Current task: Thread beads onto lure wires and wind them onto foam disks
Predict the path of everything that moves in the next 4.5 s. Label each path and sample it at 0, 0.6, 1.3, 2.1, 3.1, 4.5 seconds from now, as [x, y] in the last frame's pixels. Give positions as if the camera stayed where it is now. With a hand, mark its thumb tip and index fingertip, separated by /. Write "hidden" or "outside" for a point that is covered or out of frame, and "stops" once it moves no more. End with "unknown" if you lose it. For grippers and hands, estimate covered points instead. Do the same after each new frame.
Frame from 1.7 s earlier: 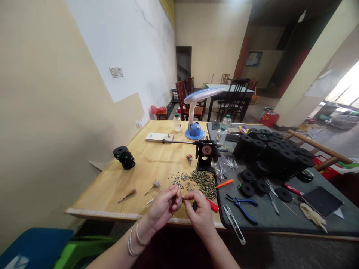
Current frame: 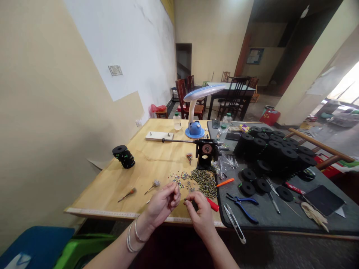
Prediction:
left hand: [179, 185]/[175, 194] [182, 186]/[178, 196] [183, 187]/[180, 199] [184, 187]/[181, 198] [186, 191]/[184, 200] [177, 189]/[179, 198]
right hand: [188, 201]/[187, 203] [189, 204]/[186, 200] [187, 199]/[186, 204] [188, 204]/[185, 202] [184, 198]/[184, 205] [177, 198]/[178, 200]

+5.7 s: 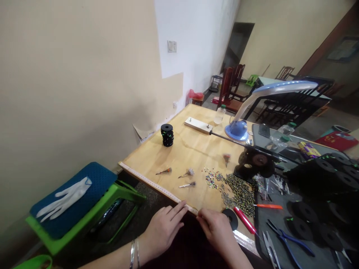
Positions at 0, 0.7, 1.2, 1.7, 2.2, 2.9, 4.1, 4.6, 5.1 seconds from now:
black foam disk: [230, 219] [230, 219] [230, 219] [230, 219] [230, 219] hidden [232, 221] [229, 212] [219, 191]
thin lure wire with small beads: [192, 211] [190, 210] [188, 208] [197, 213] [200, 215] [211, 209] hidden hidden hidden
left hand: [181, 222]/[190, 209] [176, 221]/[185, 205] [173, 219]/[182, 203] [174, 220]/[183, 203] [176, 220]/[182, 204] [182, 202]/[186, 191] [209, 215]/[214, 205] [226, 223]/[233, 196] [219, 201]/[225, 183]
right hand: [201, 216]/[199, 223] [199, 214]/[198, 221] [197, 213]/[196, 219] [209, 219]/[206, 225] [211, 219]/[209, 227] [220, 207]/[216, 205] [235, 220]/[238, 218] [236, 206]/[227, 197] [225, 215]/[223, 224]

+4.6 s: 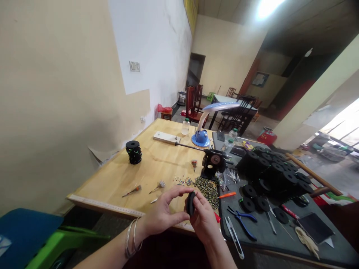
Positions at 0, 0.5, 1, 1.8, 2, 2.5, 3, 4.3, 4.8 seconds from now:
black foam disk: [191, 204] [184, 191] [188, 216] [192, 207] [193, 208] [194, 210] [193, 214] [193, 224] [195, 223]
left hand: [188, 213]/[192, 190] [184, 199]/[188, 183] [182, 221]/[192, 200] [193, 209]/[188, 205] [193, 212]/[190, 206] [194, 211]/[192, 209] [203, 219]/[197, 214] [201, 218]/[199, 216] [197, 219]/[199, 201]
right hand: [194, 197]/[190, 193] [187, 208]/[188, 217] [199, 203]/[195, 207] [194, 212]/[192, 210] [194, 215]/[191, 214] [195, 216]/[192, 214] [199, 220]/[195, 224] [205, 223]/[203, 228] [205, 218]/[202, 225]

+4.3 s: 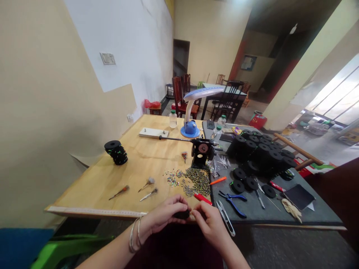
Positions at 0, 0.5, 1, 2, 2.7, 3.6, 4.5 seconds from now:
black foam disk: [182, 214] [184, 213] [187, 215] [187, 217] [186, 217] [172, 212] [164, 207]
left hand: [189, 207]/[188, 206] [185, 209]/[187, 191] [186, 221]/[190, 207] [190, 220]/[190, 213] [191, 220]/[190, 216] [174, 210]/[171, 211] [164, 205]/[162, 208]
right hand: [194, 211]/[192, 216] [193, 207]/[191, 214] [193, 207]/[193, 212] [191, 209]/[190, 215] [190, 210]/[190, 216] [186, 194]/[184, 196] [183, 184]/[182, 188]

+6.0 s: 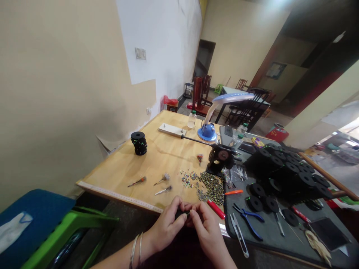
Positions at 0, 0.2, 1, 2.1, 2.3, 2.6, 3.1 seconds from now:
right hand: [191, 209]/[189, 214] [191, 210]/[190, 215] [192, 213]/[191, 221] [194, 207]/[192, 211] [192, 210]/[192, 216] [191, 211]/[193, 217] [191, 214]/[191, 220]

